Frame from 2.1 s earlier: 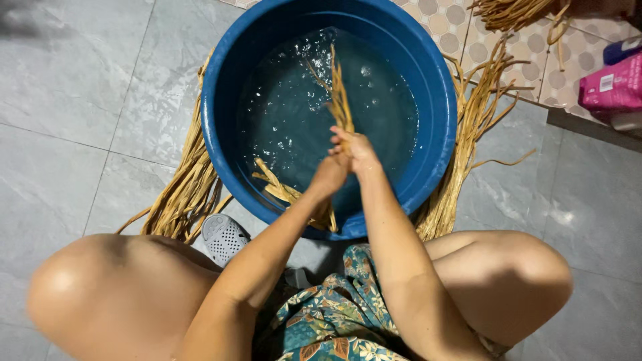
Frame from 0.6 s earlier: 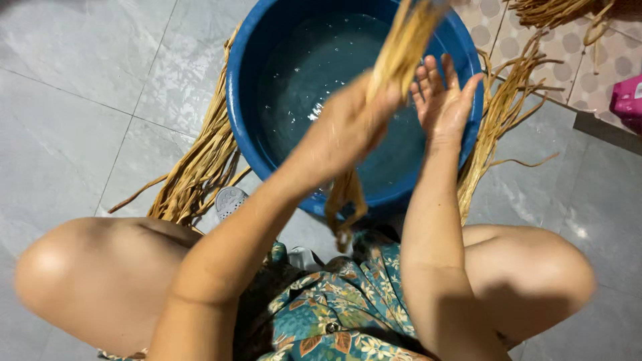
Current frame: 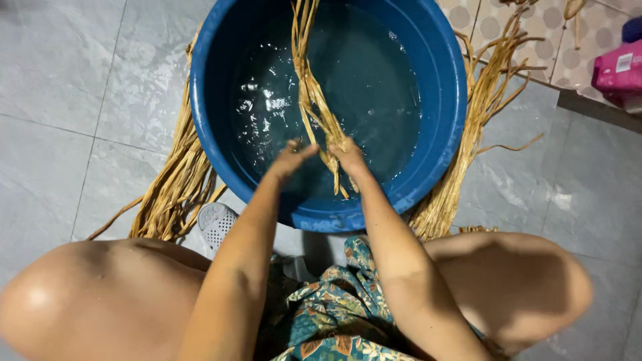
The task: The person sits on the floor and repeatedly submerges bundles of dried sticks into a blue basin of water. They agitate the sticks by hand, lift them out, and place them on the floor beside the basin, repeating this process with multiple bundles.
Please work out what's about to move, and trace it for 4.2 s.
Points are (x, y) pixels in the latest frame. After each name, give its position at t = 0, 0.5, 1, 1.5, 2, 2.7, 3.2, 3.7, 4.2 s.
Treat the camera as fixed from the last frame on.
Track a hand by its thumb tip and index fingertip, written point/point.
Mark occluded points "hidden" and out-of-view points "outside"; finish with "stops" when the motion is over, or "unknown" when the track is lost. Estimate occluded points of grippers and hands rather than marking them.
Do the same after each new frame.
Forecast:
bundle of dried tan stalks: (309, 80) (313, 94) (312, 89) (315, 95) (314, 98) (312, 105) (303, 89) (318, 82) (328, 104)
left hand: (320, 143)/(305, 138) (323, 164)/(323, 164) (314, 148)/(315, 148) (334, 167)/(335, 163) (327, 162)/(329, 163) (329, 178)/(322, 179) (316, 137)/(333, 159) (305, 139)/(304, 155) (325, 125)/(326, 131)
right hand: (328, 141)/(331, 134) (327, 159)/(327, 156) (335, 148)/(332, 143) (334, 148)/(329, 148) (323, 168)/(323, 164) (321, 172)/(322, 175) (309, 162)/(308, 157) (333, 154)/(333, 160) (325, 188)/(335, 185)

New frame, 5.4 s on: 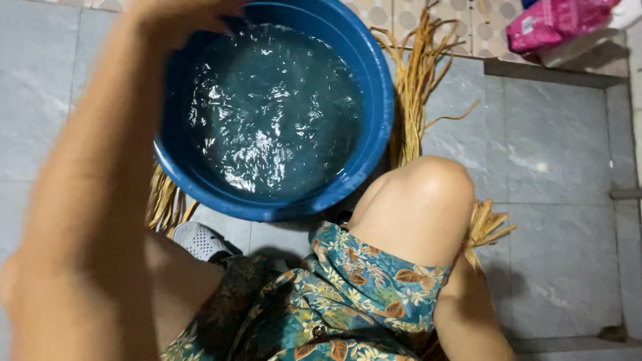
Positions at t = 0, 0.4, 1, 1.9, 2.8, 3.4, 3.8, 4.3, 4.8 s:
bundle of dried tan stalks: hidden hidden hidden (107, 180) outside (171, 85) (136, 43) (294, 31) (266, 90)
left hand: (218, 25)/(239, 6) (6, 80)/outside (193, 204)/(148, 181) (122, 193)/(116, 187) (0, 161)/outside (148, 117)/(142, 100) (19, 171)/(18, 165) outside (252, 161)/(245, 146)
right hand: (428, 170)/(428, 170) (460, 127)/(460, 122) (370, 112)/(358, 94) (332, 80)/(322, 62) (248, 60)/(227, 32) (186, 105)/(175, 83) (257, 5)/outside (297, 79)/(313, 66) (276, 149)/(283, 143)

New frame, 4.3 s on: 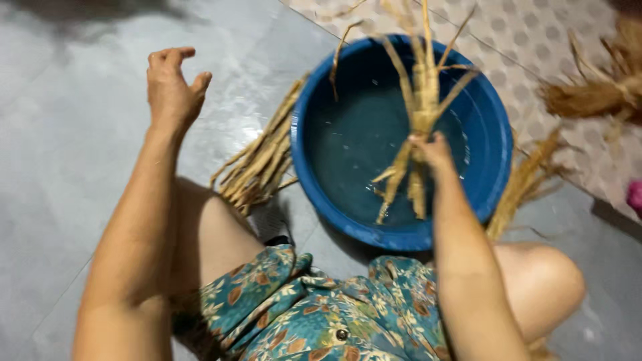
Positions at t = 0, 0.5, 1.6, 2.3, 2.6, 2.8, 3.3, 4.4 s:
bundle of dried tan stalks: (425, 100) (377, 131) (372, 137) (386, 139) (383, 137) (378, 137) (384, 140) (381, 133)
left hand: (207, 76)/(190, 52) (340, 178)/(340, 165) (357, 185)/(345, 188) (355, 205)/(349, 201) (357, 181)/(359, 182) (360, 173)/(363, 175) (361, 189)/(361, 189) (371, 182)/(370, 186)
right hand: (408, 136)/(424, 132) (359, 179)/(365, 177) (365, 197)/(366, 197) (362, 201)/(359, 200) (369, 191)/(367, 191) (356, 199)/(354, 198) (363, 195)/(359, 196) (359, 185)/(349, 195)

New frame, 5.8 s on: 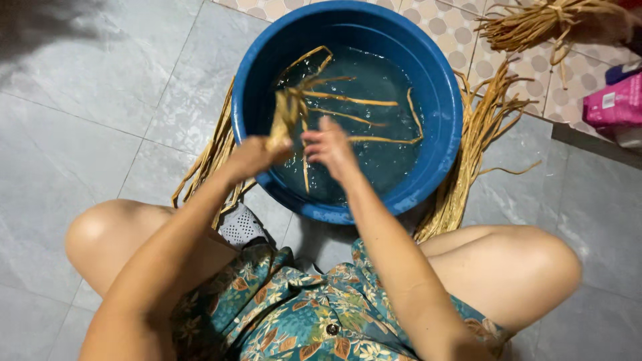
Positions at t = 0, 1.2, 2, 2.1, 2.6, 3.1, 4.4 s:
bundle of dried tan stalks: (296, 105) (306, 123) (264, 127) (277, 129) (338, 164) (268, 100) (268, 121)
left hand: (289, 146)/(277, 157) (285, 181)/(290, 171) (200, 132)/(194, 146) (243, 137)/(235, 150) (305, 217)/(303, 212) (171, 110)/(181, 120) (200, 155)/(198, 161)
right hand: (325, 129)/(322, 126) (303, 130)/(293, 139) (380, 121)/(385, 118) (329, 124)/(315, 129) (334, 141)/(335, 138) (394, 115)/(398, 122) (362, 122)/(372, 115)

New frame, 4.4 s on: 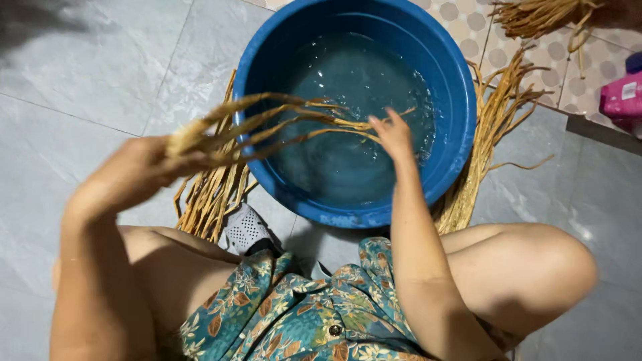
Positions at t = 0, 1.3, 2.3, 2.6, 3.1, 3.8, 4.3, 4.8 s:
bundle of dried tan stalks: (271, 120) (327, 144) (315, 164) (327, 175) (330, 179) (322, 182) (300, 146) (308, 156)
left hand: (200, 159)/(198, 163) (315, 142)/(313, 164) (336, 157)/(331, 167) (338, 175)/(336, 173) (337, 183)/(332, 182) (335, 180)/(320, 189) (313, 135)/(315, 149) (323, 142)/(320, 164)
right hand: (369, 115)/(378, 108) (318, 158)/(322, 162) (325, 126)/(318, 124) (395, 106)/(375, 102) (357, 115)/(351, 119) (340, 125)/(334, 128) (324, 120)/(322, 120) (325, 123)/(314, 112)

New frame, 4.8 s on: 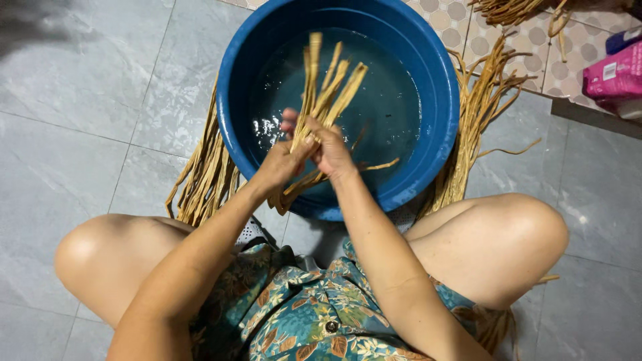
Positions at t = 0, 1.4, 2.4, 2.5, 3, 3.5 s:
bundle of dried tan stalks: (296, 152) (299, 163) (284, 161) (277, 162) (322, 69) (343, 63)
left hand: (310, 137)/(308, 160) (323, 145)/(330, 135) (315, 134)/(323, 132) (313, 131)/(309, 138) (288, 107)/(288, 87) (300, 114)/(292, 89)
right hand: (310, 118)/(299, 108) (347, 84)/(358, 73) (338, 104)/(337, 44) (332, 124)/(306, 71) (450, 46)/(448, 40) (360, 154)/(371, 139)

